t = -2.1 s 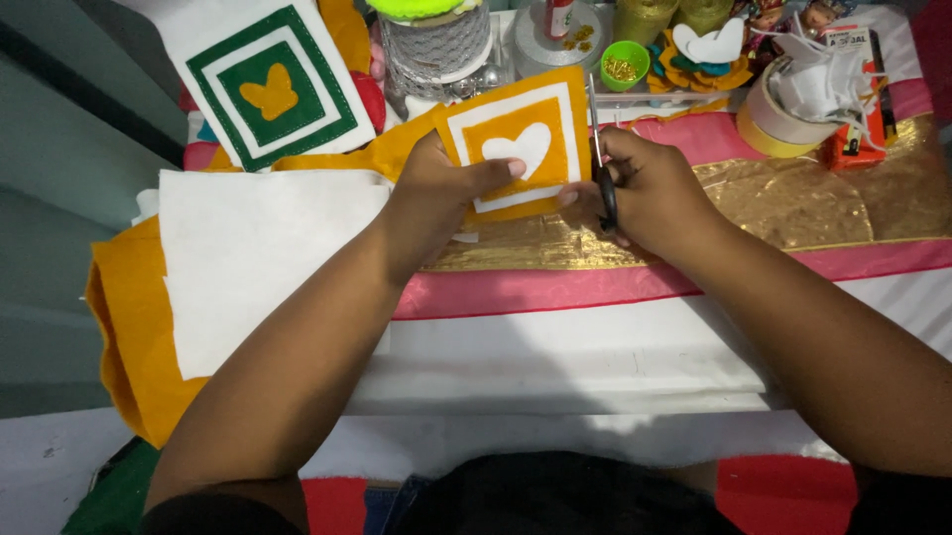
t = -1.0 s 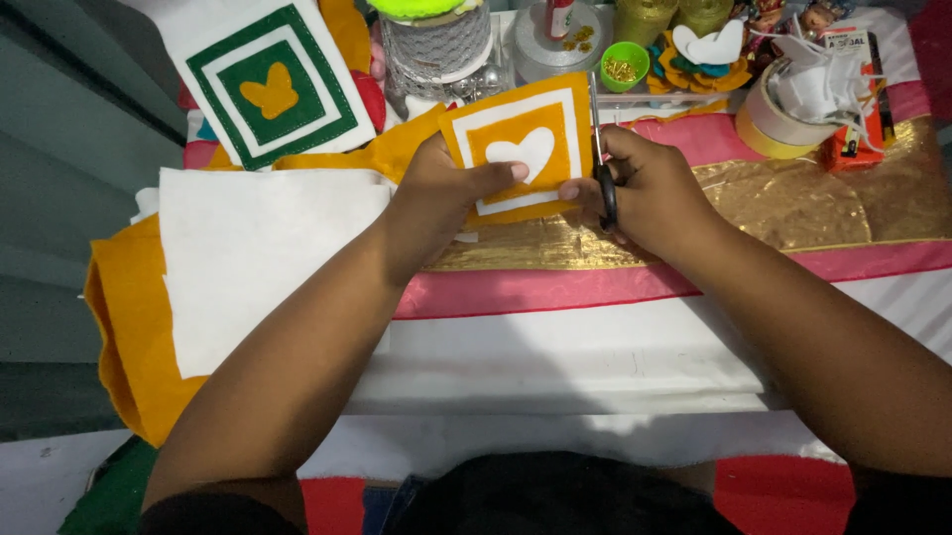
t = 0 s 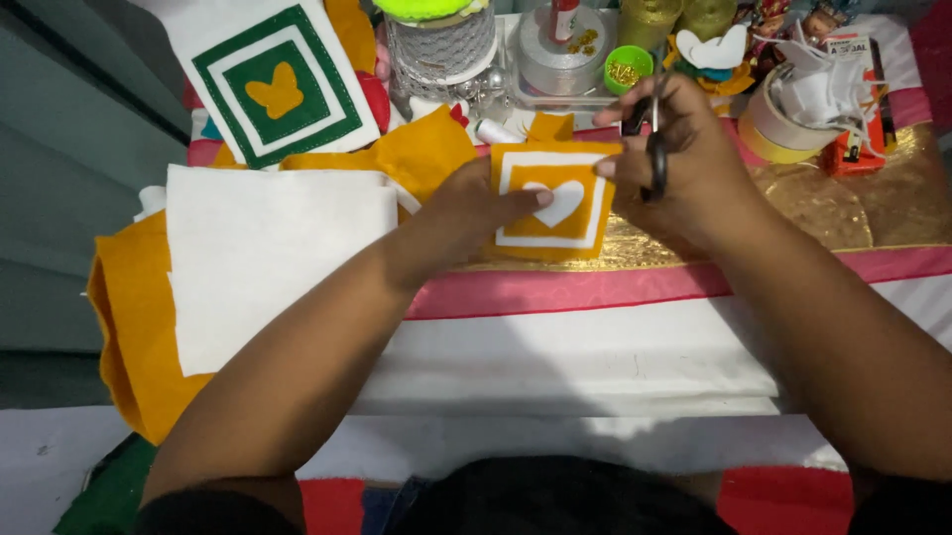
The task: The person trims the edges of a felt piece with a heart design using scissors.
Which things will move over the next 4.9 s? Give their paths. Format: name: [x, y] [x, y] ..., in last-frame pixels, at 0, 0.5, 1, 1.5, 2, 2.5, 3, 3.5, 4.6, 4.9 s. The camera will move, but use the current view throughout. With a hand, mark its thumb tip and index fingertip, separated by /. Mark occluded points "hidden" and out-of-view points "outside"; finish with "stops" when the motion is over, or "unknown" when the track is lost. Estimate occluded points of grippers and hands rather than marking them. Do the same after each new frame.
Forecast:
black-handled scissors: [654, 134] [703, 147] [678, 194] [676, 192] [682, 166] [676, 190] [674, 189] [673, 188] [671, 197] [665, 198]
right hand: [617, 163]/[634, 105] [679, 186]/[681, 146] [678, 233]/[661, 201] [680, 225]/[659, 201] [664, 211]/[670, 194] [664, 232]/[675, 210] [665, 232]/[664, 207] [668, 223]/[655, 199] [660, 245]/[647, 210] [655, 242]/[645, 216]

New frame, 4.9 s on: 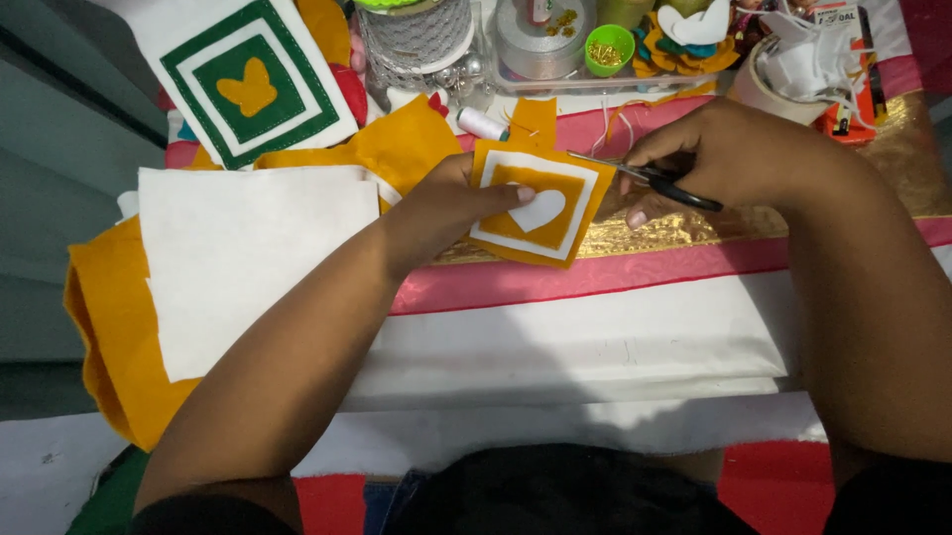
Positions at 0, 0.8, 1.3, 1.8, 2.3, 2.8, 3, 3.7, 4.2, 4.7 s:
yellow felt square with white heart: [537, 207] [540, 212] [545, 217] [545, 213] [548, 223] [522, 168] [511, 166] [513, 178] stops
black-handled scissors: [650, 178] [652, 178] [641, 184] [648, 163] [609, 146] [629, 135] [612, 147] [587, 175] stops
left hand: [520, 199]/[532, 191] [522, 206]/[534, 192] [526, 212]/[536, 204] [524, 208]/[537, 196] [535, 221]/[540, 210] [501, 163]/[520, 156] [493, 160]/[509, 152] [514, 163]/[513, 153] stops
right hand: [640, 225]/[631, 198] [649, 227]/[632, 195] [637, 232]/[618, 191] [631, 217]/[635, 183] [578, 183]/[585, 129] [588, 155]/[616, 110] [570, 169]/[584, 136] [544, 203]/[568, 183] [537, 194]/[574, 180] [541, 193]/[574, 178]

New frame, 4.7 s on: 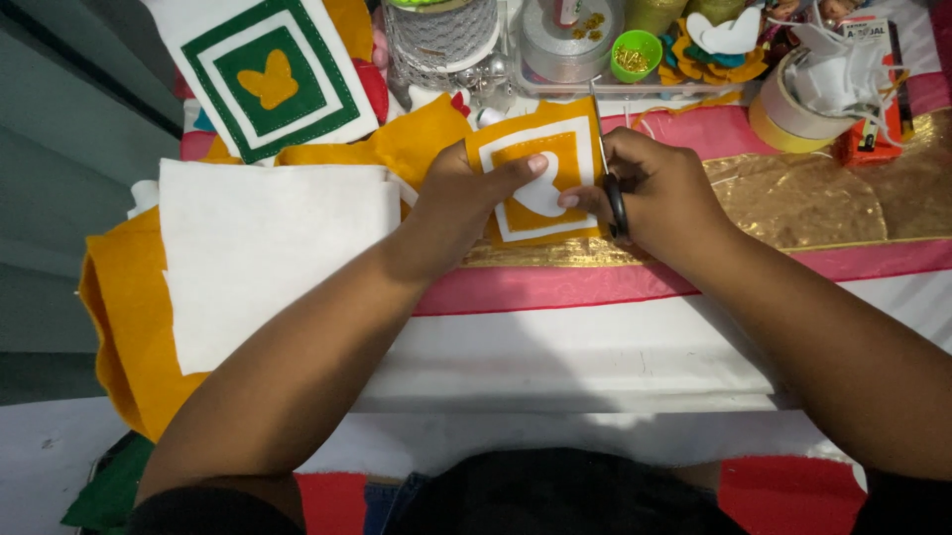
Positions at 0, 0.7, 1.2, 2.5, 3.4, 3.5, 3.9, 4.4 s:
yellow felt square with white heart: [537, 180] [554, 201] [570, 179] [552, 155] [518, 135] stops
black-handled scissors: [608, 174] [639, 147] [660, 129] [651, 155] [626, 157] [629, 155] [636, 150] [638, 147]
left hand: [541, 164]/[536, 151] [553, 190]/[546, 185] [539, 181]/[552, 171] [537, 151]/[533, 144] [514, 149]/[519, 115] [521, 165]/[521, 120] [522, 168]/[534, 130] [513, 151]/[517, 128]
right hand: [564, 196]/[597, 182] [601, 183]/[632, 115] [616, 154]/[651, 97] [591, 165]/[647, 115] [581, 184]/[614, 131] [588, 177]/[617, 124] [594, 172]/[625, 122] [596, 171]/[630, 117]

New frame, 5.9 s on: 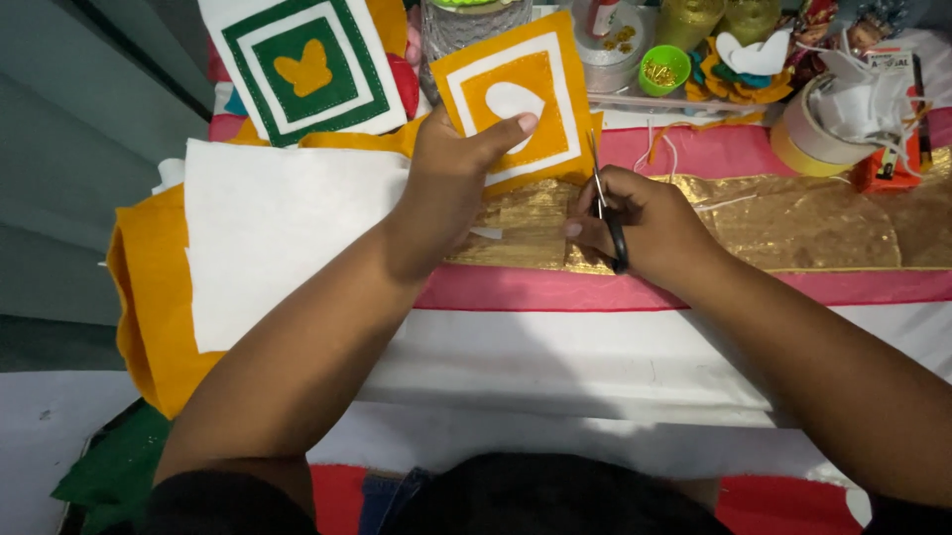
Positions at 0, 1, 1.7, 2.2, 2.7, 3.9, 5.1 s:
left hand: [519, 122]/[518, 101] [515, 117]/[524, 93] [515, 118]/[517, 88] [513, 118]/[517, 91] [515, 122]/[519, 93] [518, 125]/[521, 95] [529, 140]/[527, 116]

